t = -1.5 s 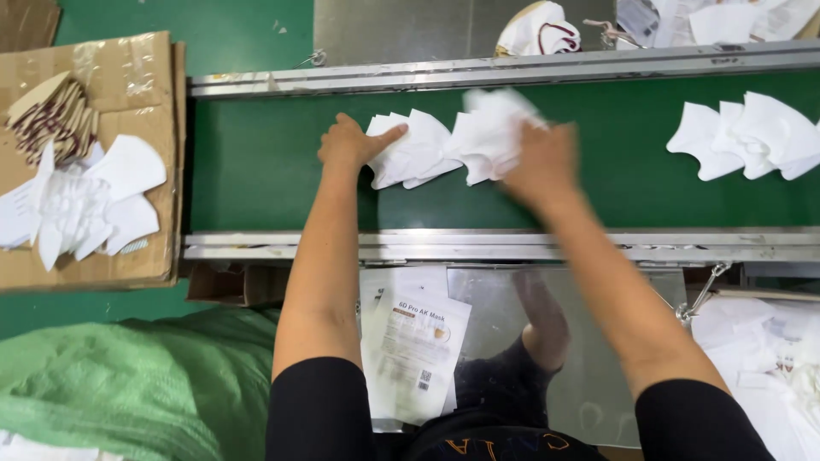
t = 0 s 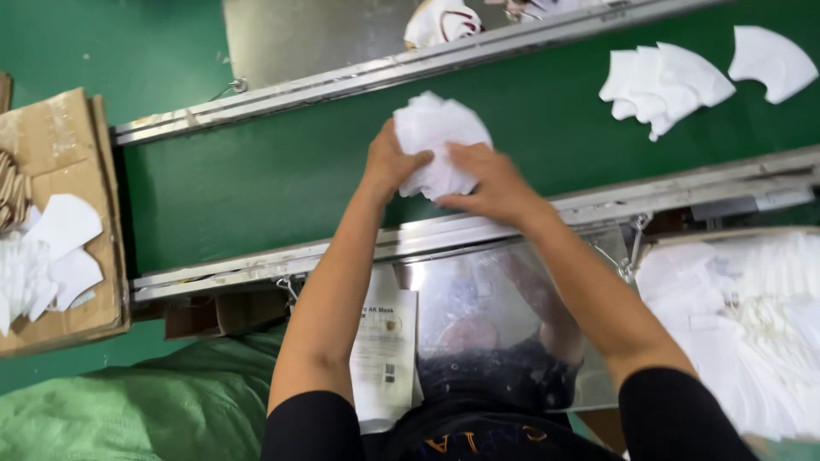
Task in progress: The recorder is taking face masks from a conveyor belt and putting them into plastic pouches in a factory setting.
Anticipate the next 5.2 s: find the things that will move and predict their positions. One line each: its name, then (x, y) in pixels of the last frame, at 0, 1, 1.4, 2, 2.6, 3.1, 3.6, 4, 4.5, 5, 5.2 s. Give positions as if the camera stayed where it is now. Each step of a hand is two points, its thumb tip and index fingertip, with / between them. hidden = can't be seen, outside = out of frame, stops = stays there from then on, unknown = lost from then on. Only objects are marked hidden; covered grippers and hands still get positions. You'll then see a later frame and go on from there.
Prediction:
stack of white masks: (439, 145) (547, 182) (471, 275) (476, 312) (489, 298) (478, 318) (503, 332) (509, 293) (479, 319) (476, 327) (477, 344)
printed plastic mask pouch: (384, 352) (384, 352) (384, 352) (384, 352) (380, 354) (467, 397) (464, 383) (487, 405) (470, 395) (475, 385) (465, 402)
left hand: (433, 149)/(417, 127) (402, 201)/(373, 163) (380, 247)/(374, 231) (473, 334)/(467, 286) (367, 298)/(366, 295) (463, 364)/(455, 337) (456, 345)/(459, 332) (504, 369)/(509, 360) (479, 359)/(455, 294) (472, 364)/(465, 330) (476, 389)/(466, 360)
right hand: (446, 206)/(449, 148) (501, 172)/(499, 166) (488, 245)/(484, 234) (461, 341)/(472, 286) (499, 302)/(501, 269) (472, 350)/(471, 310) (505, 354)/(507, 308) (513, 328)/(507, 290) (499, 360)/(480, 329) (492, 364)/(493, 349) (486, 388)/(478, 375)

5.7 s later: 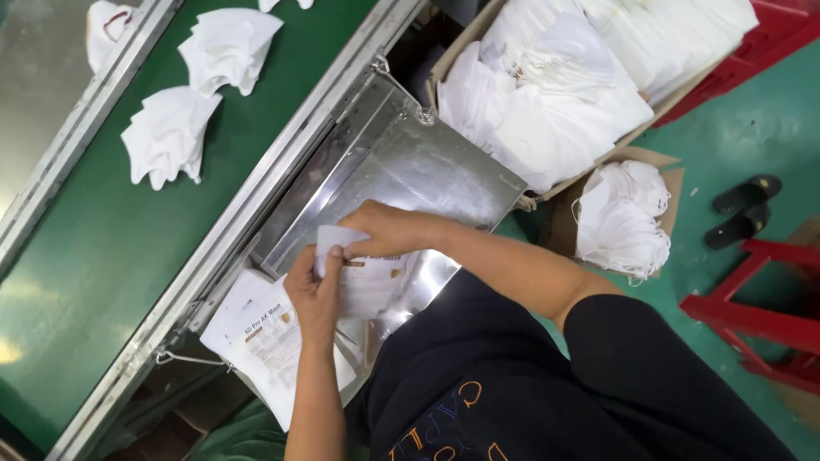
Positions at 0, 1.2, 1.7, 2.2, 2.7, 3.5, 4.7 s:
printed plastic mask pouch: (368, 275) (336, 236) (315, 239) stops
stack of white masks: (169, 134) (169, 134) (169, 134) (169, 134) (169, 134) (169, 134) outside
few flat white masks: hidden hidden (395, 217) (391, 222) (373, 219) (395, 188) (308, 208)
bunch of white masks with ear loops: hidden (514, 130) (544, 130) (545, 116) (512, 151) (457, 138) hidden
left hand: (334, 253)/(334, 253) (334, 206)/(305, 173) (382, 212)/(386, 206) (369, 221)/(370, 208) (356, 220)/(358, 205) (380, 171)/(365, 165) (107, 222)/(74, 249)
right hand: (344, 257)/(341, 240) (527, 152)/(528, 130) (538, 160)/(555, 134) (556, 147)/(568, 140) (514, 128)/(481, 139) (468, 148)/(455, 111) (151, 181)/(129, 136)

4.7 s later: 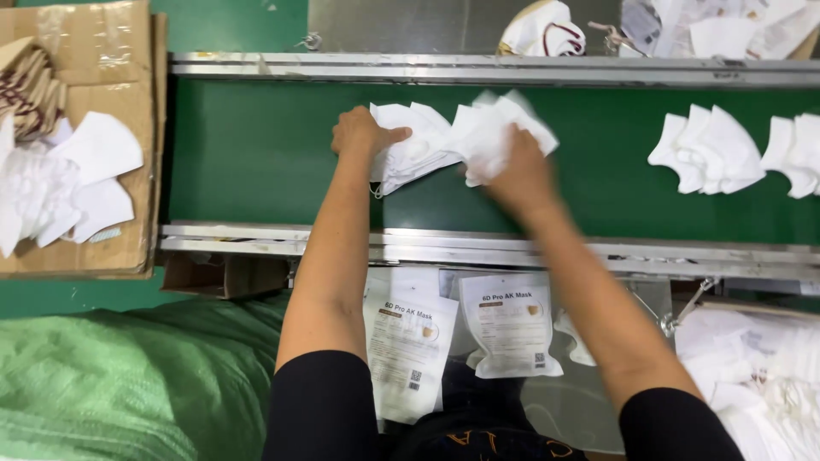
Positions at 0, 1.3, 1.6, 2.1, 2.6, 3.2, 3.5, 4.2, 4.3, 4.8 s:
stack of white masks: (455, 141) (422, 175) (517, 185) (499, 377) (507, 392) (567, 312) (533, 311) (611, 450) (569, 350) (528, 296)
printed plastic mask pouch: (407, 352) (407, 352) (407, 352) (407, 352) (407, 352) (416, 327) (490, 371) (474, 361) (460, 341) (465, 326)
left hand: (409, 136)/(362, 119) (428, 186)/(417, 136) (391, 185)/(367, 162) (487, 397)/(492, 322) (483, 384)/(485, 349) (412, 292)/(410, 286) (490, 353)/(501, 342) (486, 337)/(494, 329) (486, 339)/(492, 333) (523, 347)/(530, 340)
right hand: (482, 160)/(515, 127) (418, 192)/(417, 141) (497, 155)/(509, 146) (488, 379)/(501, 345) (492, 406)/(497, 358) (581, 306)/(590, 268) (520, 319)/(537, 274) (612, 417)/(589, 386) (576, 349)/(552, 295) (523, 305)/(515, 264)

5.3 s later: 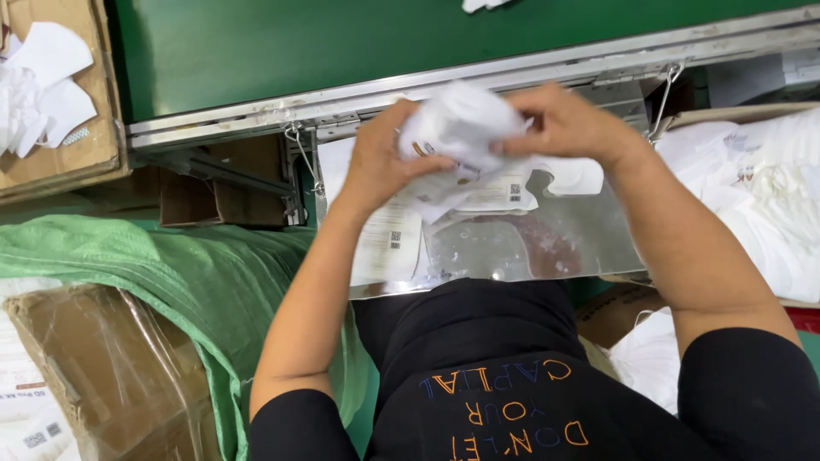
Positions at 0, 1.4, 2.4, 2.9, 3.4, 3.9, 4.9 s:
printed plastic mask pouch: (448, 166) (455, 168) (492, 173) (478, 191) (497, 195) (484, 189) (493, 178)
few flat white masks: (570, 175) (568, 155) hidden hidden hidden hidden hidden
left hand: (456, 166)/(432, 116) (407, 122)/(375, 129) (477, 153)/(471, 146) (471, 161)/(466, 148) (495, 164)/(487, 154) (493, 169)/(483, 159) (481, 136)/(474, 130)
right hand: (498, 155)/(483, 132) (573, 160)/(609, 144) (509, 167)/(503, 142) (472, 177)/(468, 159) (497, 180)/(498, 163) (494, 186)/(497, 171) (541, 198)/(542, 193)

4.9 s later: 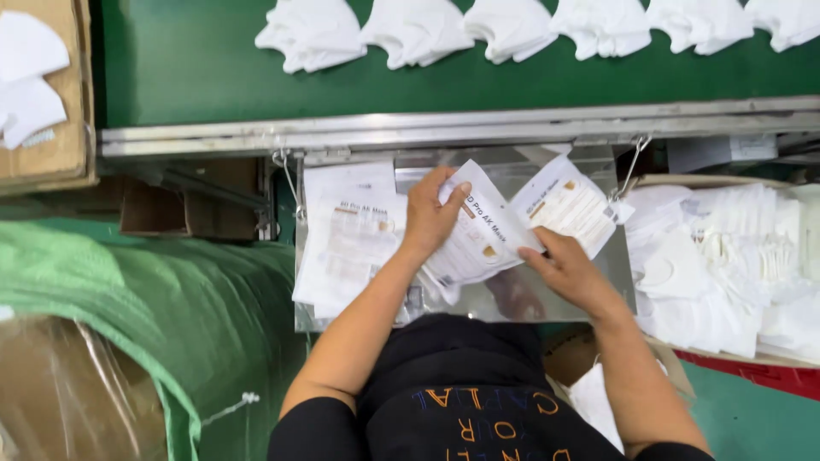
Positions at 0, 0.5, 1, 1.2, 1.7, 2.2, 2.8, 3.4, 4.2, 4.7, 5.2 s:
printed plastic mask pouch: (477, 230) (523, 238) stops
stack of white masks: (311, 33) (311, 33) (272, 36) (278, 43) outside (356, 54) (413, 106) (450, 292) (493, 245) (492, 235) (539, 265)
printed plastic mask pouch: (355, 250) (355, 250) (355, 250) (355, 250) (355, 250) (355, 250) (355, 250) (355, 250) (414, 290) (454, 297) (447, 293)
left hand: (467, 188)/(460, 181) (278, 62)/(236, 49) (285, 80)/(256, 78) (287, 83)/(255, 76) (403, 111)/(380, 41) (412, 118)/(393, 68) (331, 121)/(325, 110) (445, 301)/(451, 244) (401, 268)/(407, 260) (445, 277)/(442, 266) (464, 275)/(471, 266)
right hand: (522, 252)/(523, 246) (577, 33)/(578, 29) (364, 69)/(379, 36) (360, 70)/(360, 38) (391, 84)/outside (397, 114)/(394, 51) (449, 86)/(449, 68) (450, 302)/(456, 254) (499, 230)/(505, 209) (456, 249)/(457, 212) (516, 232)/(496, 199)

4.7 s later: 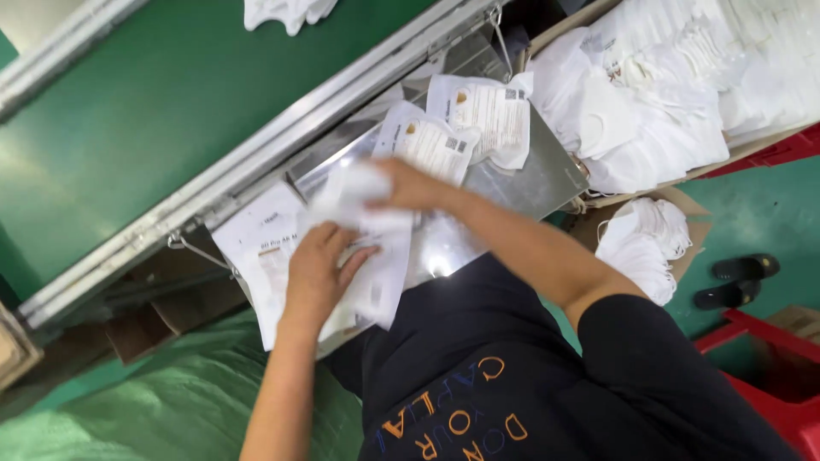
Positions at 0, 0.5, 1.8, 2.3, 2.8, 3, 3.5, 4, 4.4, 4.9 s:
stack of white masks: (352, 192) (389, 174) (390, 217) hidden hidden hidden hidden hidden hidden hidden
printed plastic mask pouch: (372, 262) (355, 263) (393, 253) (385, 252) (345, 205) (364, 181) stops
stack of white masks: (288, 13) (288, 13) (288, 13) (288, 13) (288, 13) (288, 13) outside outside outside outside
left hand: (362, 245)/(353, 237) (368, 237)/(369, 226) (395, 238)/(367, 224) (367, 228)/(365, 229) (291, 196)/(279, 195) (299, 167)/(274, 152) (226, 58)/(166, 70) (208, 57)/(183, 53) (244, 43)/(230, 33) (247, 58)/outside
right hand: (366, 211)/(351, 174) (394, 171)/(363, 147) (420, 240)/(401, 234) (381, 244)/(379, 217) (503, 107)/(502, 107) outside outside outside outside (286, 49)/outside

